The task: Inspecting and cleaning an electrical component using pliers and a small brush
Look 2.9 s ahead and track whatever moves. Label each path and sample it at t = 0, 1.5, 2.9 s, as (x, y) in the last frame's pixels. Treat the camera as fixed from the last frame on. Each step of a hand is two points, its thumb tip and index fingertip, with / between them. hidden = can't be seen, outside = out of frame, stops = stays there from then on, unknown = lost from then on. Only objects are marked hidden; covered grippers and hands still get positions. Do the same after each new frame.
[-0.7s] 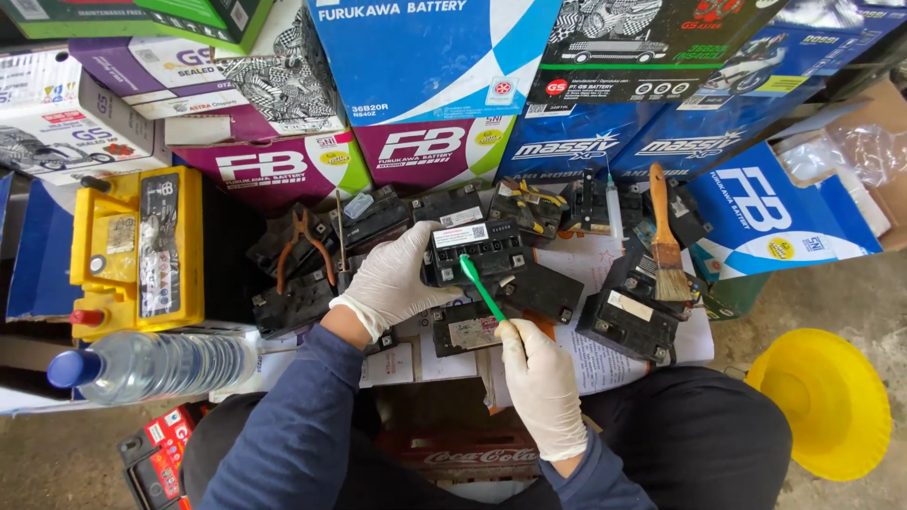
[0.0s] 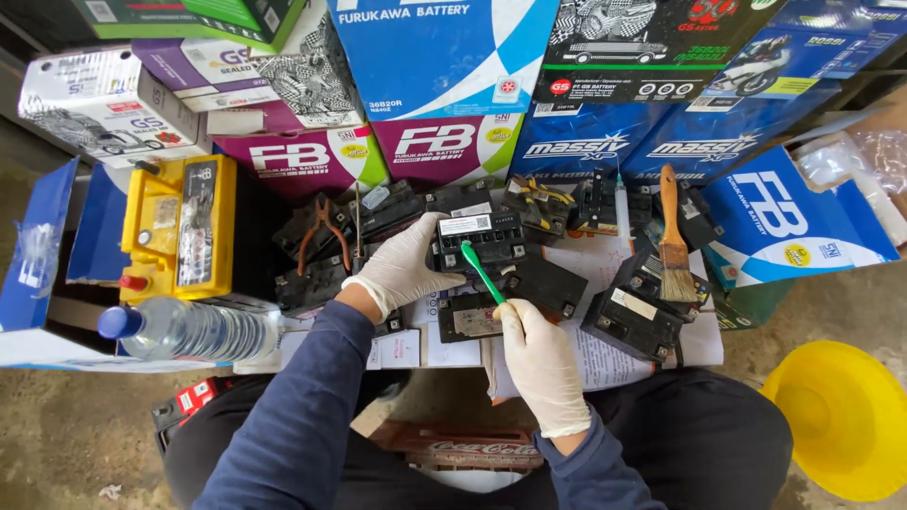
right hand: (507, 310)/(496, 318) (503, 307)/(494, 299) (500, 300)/(494, 294)

